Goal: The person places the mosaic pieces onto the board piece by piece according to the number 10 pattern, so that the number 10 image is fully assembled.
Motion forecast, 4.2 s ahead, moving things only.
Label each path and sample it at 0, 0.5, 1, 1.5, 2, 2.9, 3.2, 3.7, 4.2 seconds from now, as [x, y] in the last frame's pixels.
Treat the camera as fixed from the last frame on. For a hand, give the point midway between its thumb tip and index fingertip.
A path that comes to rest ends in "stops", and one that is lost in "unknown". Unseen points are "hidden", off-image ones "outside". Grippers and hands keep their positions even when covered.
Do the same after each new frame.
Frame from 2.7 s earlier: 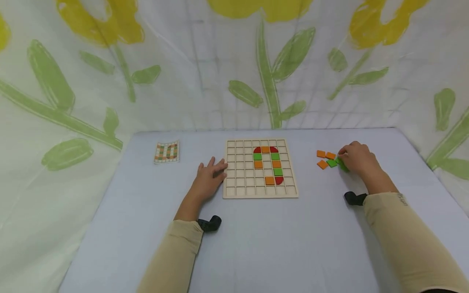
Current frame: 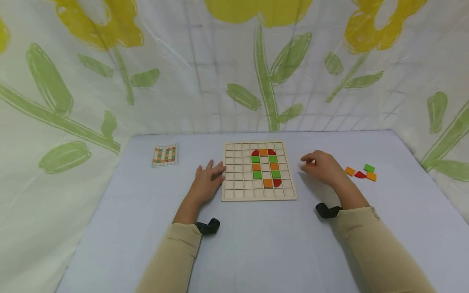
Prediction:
red quarter-circle tile: [360, 175] [360, 175] [360, 175] [360, 174] [337, 184] [270, 182] [259, 184] stops
orange square tile: [372, 177] [372, 177] [372, 177] [373, 177] [365, 178] [348, 179] stops
right hand: [297, 165] [307, 168] [337, 171] [359, 176] [336, 187] [267, 184] [254, 187] [256, 187] [268, 182]

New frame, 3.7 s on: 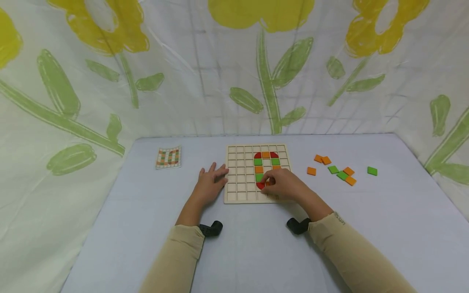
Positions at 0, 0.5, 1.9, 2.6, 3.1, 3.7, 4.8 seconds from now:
orange square tile: [311, 171] [311, 171] [311, 171] [305, 166] [250, 154] [231, 157] [231, 157]
right hand: [258, 189] [270, 184] [322, 161] [304, 167] [249, 155] [230, 158] [325, 163]

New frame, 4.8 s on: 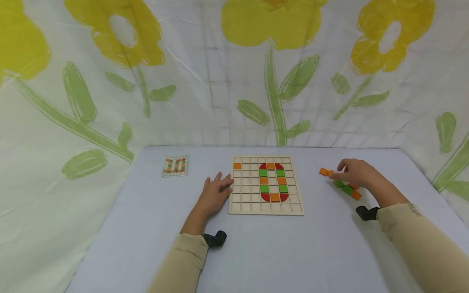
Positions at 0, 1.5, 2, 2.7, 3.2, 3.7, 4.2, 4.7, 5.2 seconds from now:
green square tile: [339, 184] [245, 165] stops
orange square tile: [331, 173] [331, 173] [331, 173] [331, 173] [331, 171] [324, 163] [251, 171] [246, 173] [246, 173]
right hand: [330, 175] [243, 166] [252, 163] [328, 171] [325, 171] [319, 167] [249, 172] [244, 174] [270, 162]

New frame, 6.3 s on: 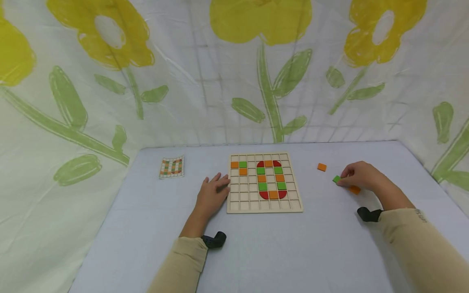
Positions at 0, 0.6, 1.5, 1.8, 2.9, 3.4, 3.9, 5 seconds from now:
green square tile: [337, 180] [322, 183] [245, 179] stops
orange square tile: [322, 167] [322, 167] [322, 167] [322, 167] [321, 168] [259, 176] [244, 187] [243, 187]
right hand: [338, 182] [321, 187] [243, 180] [241, 180] [316, 169] [255, 179] [239, 189] [362, 171]

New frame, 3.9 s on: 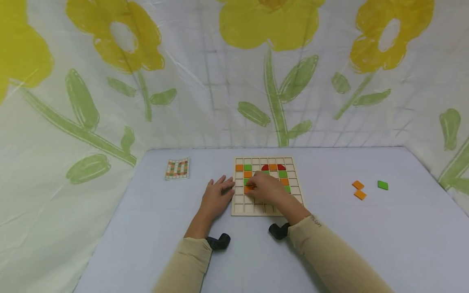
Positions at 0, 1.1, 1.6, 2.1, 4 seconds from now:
green square tile: [383, 185] [383, 185] [368, 186] hidden [248, 198]
right hand: [244, 191] [367, 175] [366, 186] unknown

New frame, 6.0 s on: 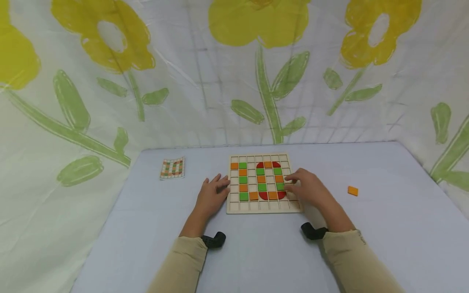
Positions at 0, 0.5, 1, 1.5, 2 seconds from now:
orange square tile: [353, 190] [353, 190] [341, 188] [243, 195] [235, 196]
right hand: [283, 185] [344, 191] [332, 189] [239, 197] unknown

